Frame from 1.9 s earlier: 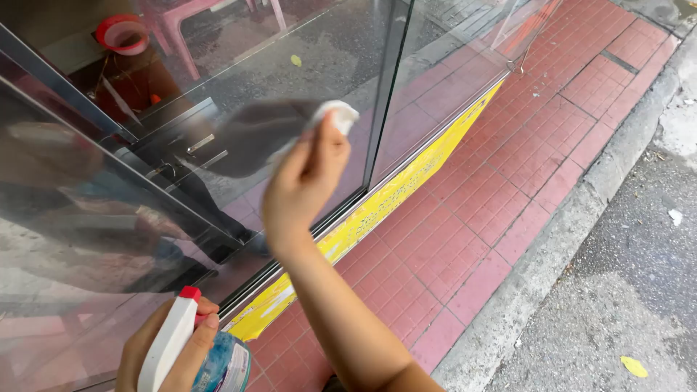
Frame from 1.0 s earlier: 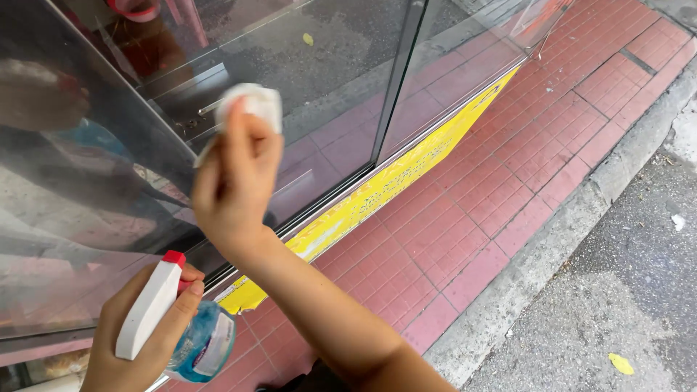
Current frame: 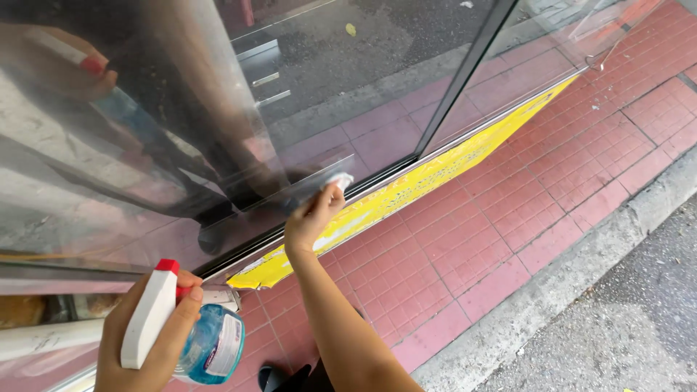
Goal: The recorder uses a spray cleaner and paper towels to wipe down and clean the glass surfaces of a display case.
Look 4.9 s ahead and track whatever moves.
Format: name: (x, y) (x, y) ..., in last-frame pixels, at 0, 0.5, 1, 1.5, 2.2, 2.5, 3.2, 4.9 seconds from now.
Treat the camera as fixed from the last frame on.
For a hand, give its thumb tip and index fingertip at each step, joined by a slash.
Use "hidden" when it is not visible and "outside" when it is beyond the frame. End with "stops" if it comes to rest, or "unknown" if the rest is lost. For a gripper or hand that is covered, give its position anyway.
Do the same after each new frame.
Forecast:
spray bottle of blue cleaner: (187, 332) (154, 346) (128, 358) (113, 377) (144, 391) outside outside hidden
white paper towel: (340, 182) (283, 126) (308, 207) (232, 186) (156, 202) (157, 280) (133, 280) (361, 208)
left hand: (196, 294)/(193, 287) (165, 306)/(163, 298) (134, 316)/(130, 305) (126, 329)/(122, 325) (142, 344)/(138, 339) (133, 385)/(119, 379) outside unknown
right hand: (315, 198)/(334, 177) (248, 153)/(285, 123) (297, 214)/(316, 196) (240, 211)/(204, 203) (170, 223)/(123, 225) (177, 295)/(140, 293) (154, 293)/(108, 298) (374, 215)/(360, 216)

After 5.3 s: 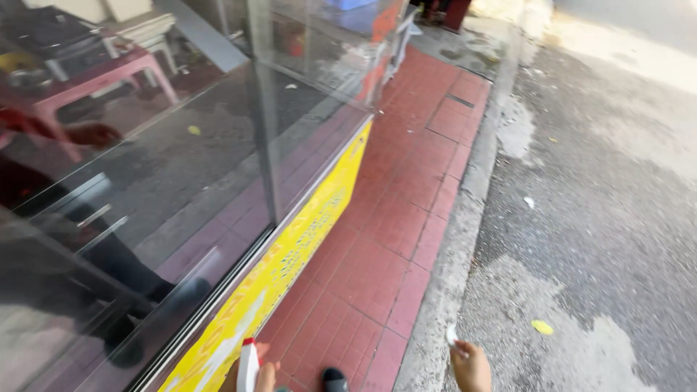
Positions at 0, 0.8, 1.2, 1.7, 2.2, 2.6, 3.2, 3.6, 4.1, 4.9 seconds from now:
spray bottle of blue cleaner: (251, 372) (431, 114) (451, 99) (434, 79) (419, 106) (416, 85) (406, 44) (407, 77) (414, 78) (416, 91)
white paper towel: (452, 335) (462, 112) (465, 95) (449, 78) (418, 86) (404, 79) (421, 81) (418, 79) outside outside
left hand: (277, 357)/(265, 342) (436, 101)/(430, 98) (462, 89)/(452, 86) (444, 74)/(433, 70) (405, 95)/(400, 98) (410, 75)/(408, 78) (403, 32)/(402, 35) (399, 63)/(398, 67) (408, 68)/(405, 70) (409, 85)/(406, 85)
right hand: (451, 347)/(453, 340) (474, 109)/(463, 107) (475, 93)/(461, 98) (453, 74)/(443, 81) (416, 76)/(408, 83) (406, 69)/(398, 74) (423, 72)/(416, 77) (420, 69)/(413, 75) (385, 7)/outside (377, 12)/(376, 3)

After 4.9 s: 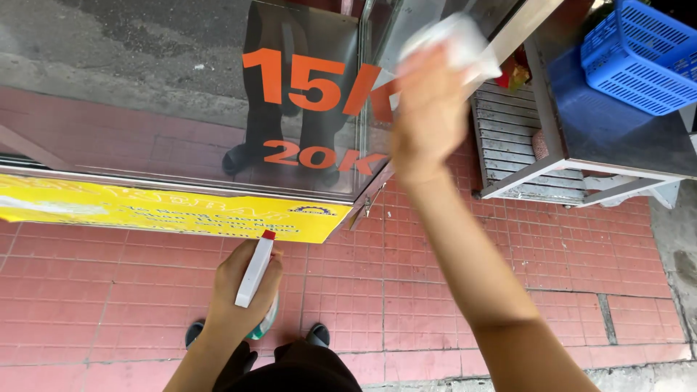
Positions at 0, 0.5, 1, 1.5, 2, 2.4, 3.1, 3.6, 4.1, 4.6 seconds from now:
spray bottle of blue cleaner: (258, 287) (236, 306) (241, 309) (204, 320) (191, 310) (181, 324) (231, 283) (230, 289) (222, 290) (183, 292)
white paper towel: (449, 52) (362, 182) (331, 183) (343, 78) (286, 106) (322, 216) (285, 241) (286, 251) (261, 261) (407, 150)
left hand: (273, 263)/(274, 256) (257, 287)/(256, 281) (263, 284)/(264, 276) (223, 293)/(223, 288) (213, 288)/(212, 282) (205, 294)/(206, 286) (257, 253)/(248, 248) (257, 259)/(249, 258) (250, 264)/(248, 255) (212, 266)/(217, 255)
right hand: (403, 103)/(400, 84) (364, 198)/(350, 188) (337, 203)/(319, 188) (318, 112)/(304, 103) (306, 145)/(277, 123) (332, 237)/(316, 222) (308, 224)/(297, 218) (306, 233)/(301, 218) (246, 319)/(263, 253) (400, 170)/(431, 138)

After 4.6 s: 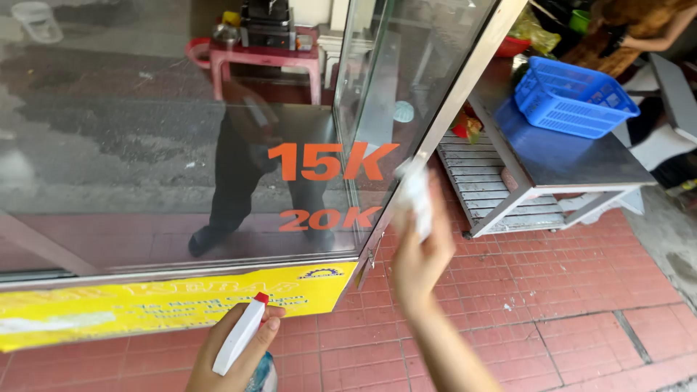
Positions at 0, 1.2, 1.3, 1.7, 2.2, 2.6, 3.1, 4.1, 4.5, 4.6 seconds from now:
spray bottle of blue cleaner: (248, 351) (143, 388) (166, 370) (224, 293) (227, 322) outside (182, 379) (190, 364) (207, 361) (211, 358)
white paper towel: (414, 196) (307, 175) (331, 128) (331, 272) (316, 230) (296, 260) (315, 241) (320, 235) (401, 132) (387, 157)
left hand: (271, 322)/(270, 314) (185, 341)/(184, 334) (203, 326)/(200, 322) (245, 245)/(244, 248) (248, 285)/(247, 286) (191, 358)/(188, 357) (199, 343)/(199, 340) (209, 330)/(206, 327) (228, 328)/(227, 323) (233, 325)/(231, 323)
right hand: (412, 211)/(429, 185) (315, 192)/(298, 183) (310, 166)/(294, 150) (348, 286)/(327, 270) (333, 257)/(314, 233) (316, 262)/(288, 254) (329, 254)/(298, 248) (335, 242)/(315, 231) (379, 159)/(373, 134) (368, 184)/(365, 162)

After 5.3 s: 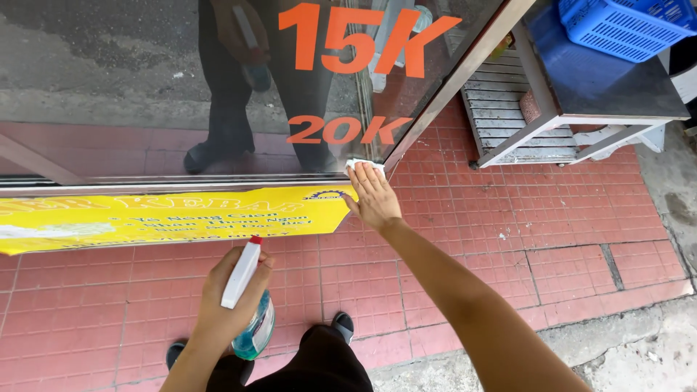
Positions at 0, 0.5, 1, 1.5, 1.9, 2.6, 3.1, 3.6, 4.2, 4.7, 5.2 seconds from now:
spray bottle of blue cleaner: (248, 299) (221, 298) (162, 315) (120, 324) (138, 320) (168, 245) (114, 301) (93, 322) (59, 309) (24, 317) (13, 313)
white paper towel: (365, 168) (315, 159) (313, 70) (307, 109) (269, 172) (293, 129) (280, 42) (255, 174) (216, 168) (111, 103) (121, 12)
left hand: (267, 265)/(264, 259) (244, 266)/(241, 261) (186, 278)/(184, 273) (146, 289)/(143, 282) (157, 280)/(155, 272) (188, 214)/(185, 213) (131, 271)/(130, 267) (113, 288)/(110, 281) (77, 276)/(74, 269) (44, 284)/(43, 277) (29, 285)/(32, 279)
right hand: (344, 194)/(354, 164) (304, 186)/(305, 157) (262, 115)/(291, 68) (276, 144)/(293, 105) (263, 201)/(253, 169) (274, 168)/(272, 131) (230, 107)/(242, 49) (261, 202)/(241, 174) (219, 197)/(199, 165) (112, 155)/(99, 103) (81, 86)/(95, 10)

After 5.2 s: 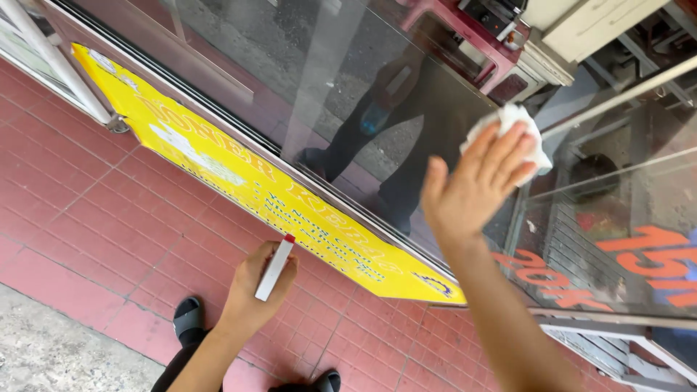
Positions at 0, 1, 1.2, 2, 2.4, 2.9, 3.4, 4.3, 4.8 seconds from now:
spray bottle of blue cleaner: (270, 279) (240, 292) (253, 287) (398, 322) (488, 351) (546, 350) (531, 336) (384, 286) (253, 229)
white paper towel: (507, 143) (337, 194) (417, 216) (680, 283) outside outside outside outside outside
left hand: (292, 264)/(290, 259) (260, 277)/(259, 267) (280, 272)/(276, 261) (428, 315)/(423, 306) (527, 344)/(519, 332) (583, 344)/(576, 333) (574, 320)/(569, 310) (422, 270)/(413, 261) (293, 219)/(288, 211)
right hand: (428, 159)/(483, 128) (324, 224)/(327, 188) (394, 244)/(402, 212) (608, 278)/(685, 267) (696, 312)/outside outside outside outside outside

